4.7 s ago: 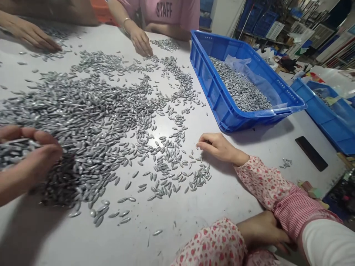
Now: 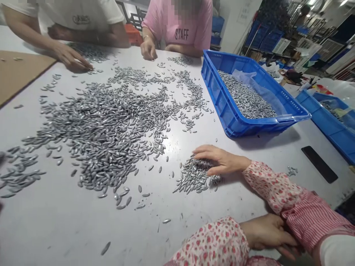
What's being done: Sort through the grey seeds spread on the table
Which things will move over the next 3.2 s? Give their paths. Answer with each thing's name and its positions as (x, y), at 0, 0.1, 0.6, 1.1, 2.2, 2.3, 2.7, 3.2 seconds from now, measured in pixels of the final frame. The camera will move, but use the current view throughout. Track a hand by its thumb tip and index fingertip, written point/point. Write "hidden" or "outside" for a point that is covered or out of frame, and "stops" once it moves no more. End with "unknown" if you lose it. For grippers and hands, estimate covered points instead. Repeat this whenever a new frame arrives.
handful of grey seeds: (196, 174) (198, 172) (189, 179) (197, 170) hidden hidden hidden hidden
handful of grey seeds: hidden hidden hidden (183, 178) (183, 178) (183, 178) (192, 175) (195, 165)
left hand: (304, 253)/(307, 246) (302, 250)/(302, 246) (310, 250)/(315, 251) unknown
right hand: (206, 178)/(193, 161) (216, 177)/(206, 146) (186, 199)/(182, 176) (188, 175)/(190, 172) (254, 72)/(250, 77) (254, 74)/(248, 79) (223, 200)/(206, 166) (173, 208)/(169, 191)

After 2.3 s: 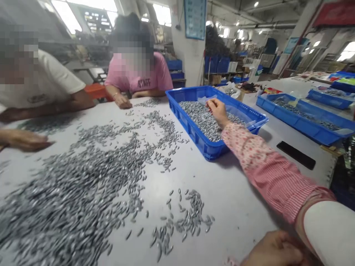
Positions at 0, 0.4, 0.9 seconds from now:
handful of grey seeds: (182, 222) (189, 217) (190, 202)
left hand: outside/(313, 262) outside/(314, 257) (328, 260)/(328, 255)
right hand: (208, 103)/(206, 107) (221, 240)/(194, 206) outside/(157, 260)

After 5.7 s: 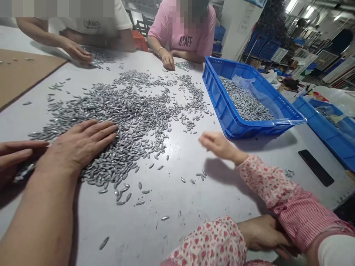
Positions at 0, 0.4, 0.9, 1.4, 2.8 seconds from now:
pinch of grey seeds: (201, 176) (201, 176) (203, 176) (183, 186) hidden
left hand: (298, 249)/(310, 249) (297, 247)/(299, 248) (300, 250)/(296, 244) unknown
right hand: (199, 137)/(206, 144) (243, 86)/(247, 90) (205, 182)/(200, 176) (186, 186)/(182, 187) (168, 222)/(170, 221)

